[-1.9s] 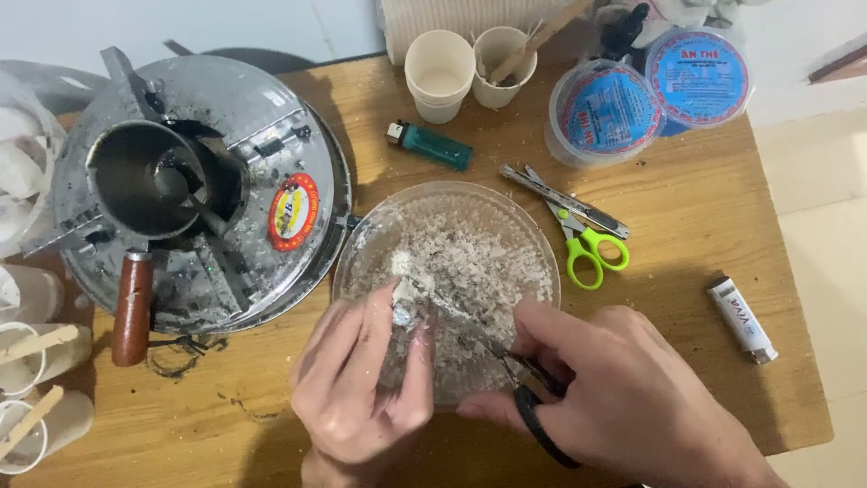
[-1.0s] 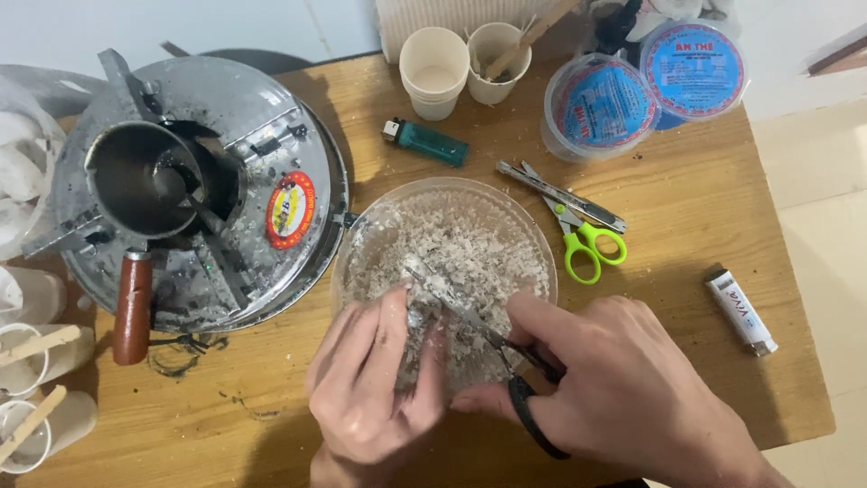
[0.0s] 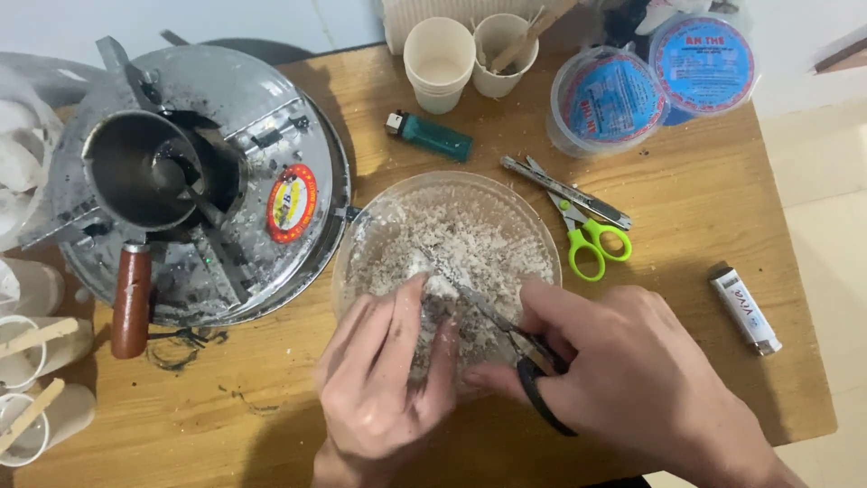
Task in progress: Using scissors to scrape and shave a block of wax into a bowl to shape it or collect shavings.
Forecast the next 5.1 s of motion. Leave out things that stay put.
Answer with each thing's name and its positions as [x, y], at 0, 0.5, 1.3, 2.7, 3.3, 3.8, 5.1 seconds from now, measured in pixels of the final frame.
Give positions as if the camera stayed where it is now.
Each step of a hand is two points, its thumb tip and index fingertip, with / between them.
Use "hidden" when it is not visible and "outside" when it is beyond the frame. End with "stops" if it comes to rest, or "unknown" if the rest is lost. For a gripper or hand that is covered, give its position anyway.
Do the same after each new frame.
black-handled scissors: [507, 331] [502, 338] [503, 335] [504, 329] [505, 343] [511, 332] [529, 344]
small white wax block: [438, 293] [436, 306] [427, 292] [430, 288] [434, 299] [439, 296] [412, 295]
left hand: [445, 318]/[424, 283] [436, 335]/[414, 304] [430, 318]/[412, 276] [428, 318]/[412, 271] [429, 327]/[409, 299] [431, 324]/[418, 282] [390, 312]/[420, 259]
right hand: [473, 378]/[554, 346] [462, 427]/[539, 345] [473, 386]/[548, 353] [483, 380]/[551, 343] [465, 443]/[550, 354] [480, 391]/[556, 345] [497, 422]/[538, 344]

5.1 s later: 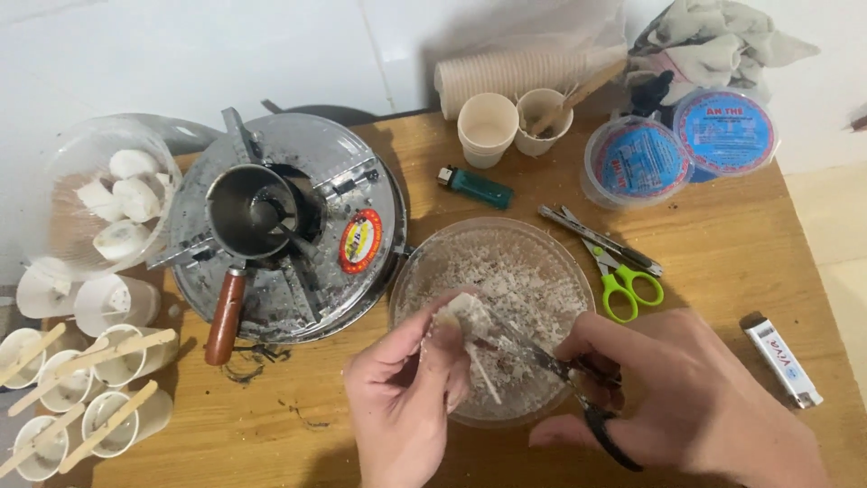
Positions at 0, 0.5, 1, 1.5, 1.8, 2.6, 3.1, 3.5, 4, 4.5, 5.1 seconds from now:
black-handled scissors: [562, 371] [553, 356] [547, 363] [536, 372] [537, 372] [534, 362] [538, 367] [535, 372] [536, 370] [529, 377] [540, 367]
small white wax block: [463, 319] [467, 298] [475, 308] [489, 310] [490, 302] [483, 302] [487, 303] [477, 296] [487, 306] [474, 300] [494, 313]
left hand: [448, 329]/[470, 289] [459, 315]/[458, 272] [472, 326]/[456, 284] [474, 319]/[485, 296] [481, 323]/[484, 286] [481, 322]/[478, 276] [493, 322]/[478, 277] [482, 315]/[463, 274] [489, 334]/[460, 293] [477, 320]/[453, 280] [494, 339]/[467, 301]
right hand: [532, 442]/[571, 372] [516, 422]/[569, 360] [507, 433]/[564, 376] [494, 432]/[564, 392] [519, 406]/[559, 406] [496, 417]/[548, 376] [503, 416]/[572, 405] [499, 417]/[571, 404] [503, 415]/[568, 404] [499, 421]/[564, 408] [499, 413]/[576, 400]

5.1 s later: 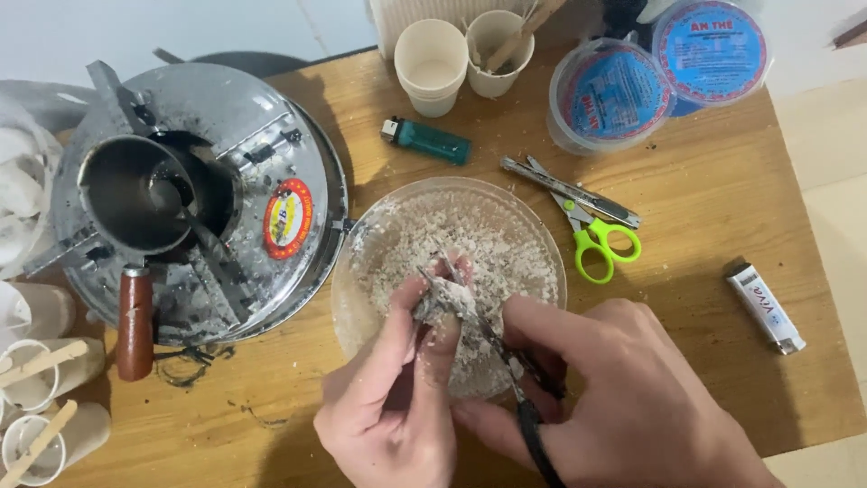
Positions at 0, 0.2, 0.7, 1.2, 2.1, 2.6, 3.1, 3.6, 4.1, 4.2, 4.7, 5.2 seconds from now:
black-handled scissors: [504, 355] [501, 352] [487, 341] [492, 351] [488, 359] [489, 357] [488, 373] [483, 357] [485, 362] [489, 362] [487, 344] [490, 349]
small white wax block: [444, 300] [440, 295] [420, 287] [436, 297] [425, 299] [428, 297] [419, 305] [414, 294] [424, 299] [425, 298] [415, 272] [435, 295]
left hand: [447, 331]/[410, 289] [443, 318]/[415, 274] [427, 301]/[396, 264] [436, 328]/[403, 278] [421, 329]/[392, 275] [415, 319]/[390, 277] [408, 331]/[382, 281] [400, 318]/[382, 265] [413, 319]/[395, 270] [405, 321]/[394, 273] [404, 300]/[383, 255] [414, 323]/[395, 280]
right hand: [459, 412]/[544, 392] [465, 400]/[540, 389] [461, 385]/[521, 367] [451, 419]/[539, 393] [437, 451]/[537, 415] [455, 411]/[534, 398] [434, 471]/[527, 411] [442, 407]/[536, 395] [432, 453]/[531, 409] [434, 437]/[541, 411] [461, 375]/[536, 375] [437, 421]/[539, 396]

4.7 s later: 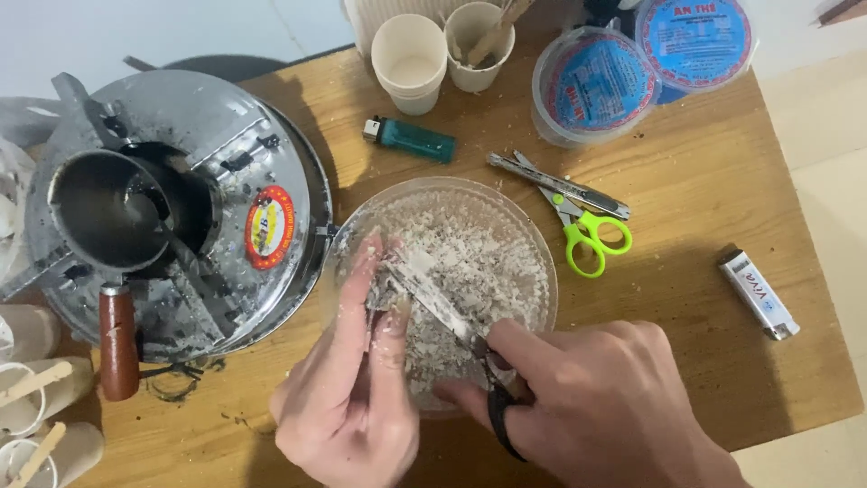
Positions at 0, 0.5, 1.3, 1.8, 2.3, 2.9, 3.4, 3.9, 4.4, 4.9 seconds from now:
black-handled scissors: [478, 346] [481, 352] [531, 323] [517, 337] [515, 341] [508, 335] [490, 342] [492, 344] [476, 351] [483, 348]
small white wax block: [398, 278] [420, 301] [405, 319] [432, 314] [433, 317] [423, 299] [411, 306] [415, 306] [397, 310] [404, 310]
left hand: [388, 308]/[363, 263] [400, 330]/[376, 289] [384, 352]/[379, 257] [407, 339]/[421, 277] [409, 339]/[418, 279] [389, 317]/[422, 281] [377, 324]/[399, 276] [378, 319]/[405, 275] [363, 323]/[383, 280] [370, 322]/[418, 366]
right hand: [454, 378]/[529, 375] [429, 427]/[532, 398] [475, 397]/[543, 328] [476, 390]/[573, 349] [472, 401]/[563, 355] [474, 389]/[571, 363] [455, 411]/[547, 362] [458, 394]/[550, 361] [437, 413]/[536, 371] [449, 399]/[545, 371]

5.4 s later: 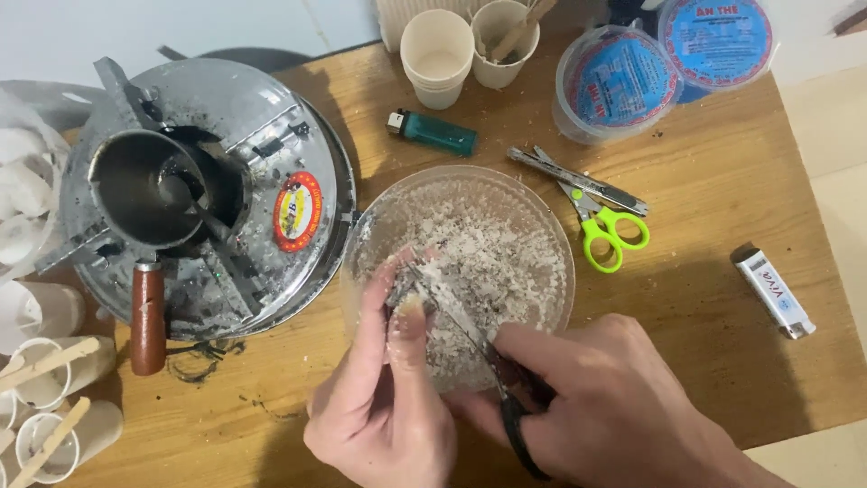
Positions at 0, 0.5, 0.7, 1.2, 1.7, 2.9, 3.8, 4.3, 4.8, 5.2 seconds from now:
black-handled scissors: [488, 352] [512, 331] [510, 337] [509, 336] [525, 346] [487, 344] [503, 335] [482, 343] [499, 353] [498, 329]
small white wax block: [416, 283] [449, 300] [452, 301] [456, 295] [444, 306] [418, 277] [448, 300] [423, 283] [416, 291] [425, 291]
left hand: [405, 314]/[373, 280] [423, 314]/[445, 269] [423, 317]/[442, 269] [449, 312]/[435, 276] [412, 319]/[441, 288] [423, 302]/[396, 267] [430, 316]/[437, 260] [418, 310]/[401, 264] [400, 307]/[401, 252] [399, 308]/[421, 247]
right hand: [459, 399]/[537, 393] [471, 378]/[553, 354] [464, 390]/[561, 366] [471, 373]/[558, 374] [470, 414]/[561, 390] [456, 374]/[527, 380] [463, 402]/[533, 369] [451, 383]/[515, 380] [447, 411]/[526, 389] [456, 391]/[541, 358]

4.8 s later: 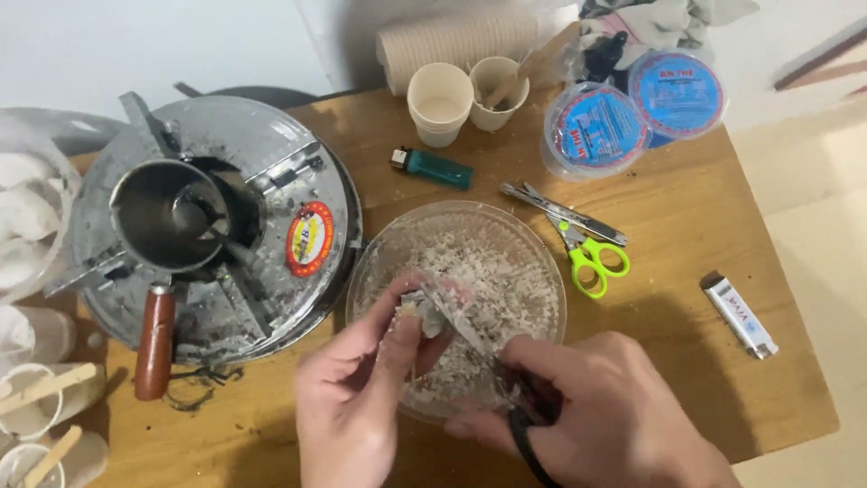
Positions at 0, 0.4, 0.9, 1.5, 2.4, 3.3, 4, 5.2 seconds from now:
black-handled scissors: [501, 371] [499, 349] [497, 363] [545, 332] [580, 337] [606, 312] [594, 296] [588, 329]
small white wax block: [428, 312] [440, 311] [435, 306] [460, 310] hidden hidden hidden [417, 265]
left hand: [416, 327]/[413, 277] [419, 326]/[434, 271] [429, 323]/[416, 271] [446, 340]/[437, 291] [499, 351]/[488, 343] [438, 318]/[443, 275] [452, 339]/[462, 333] [412, 276]/[418, 259]
right hand: [454, 429]/[527, 405] [461, 410]/[540, 375] [467, 404]/[526, 388] [519, 367]/[575, 345] [601, 389]/[594, 323] [618, 378]/[621, 304] [597, 354]/[608, 296] [593, 394]/[613, 325]

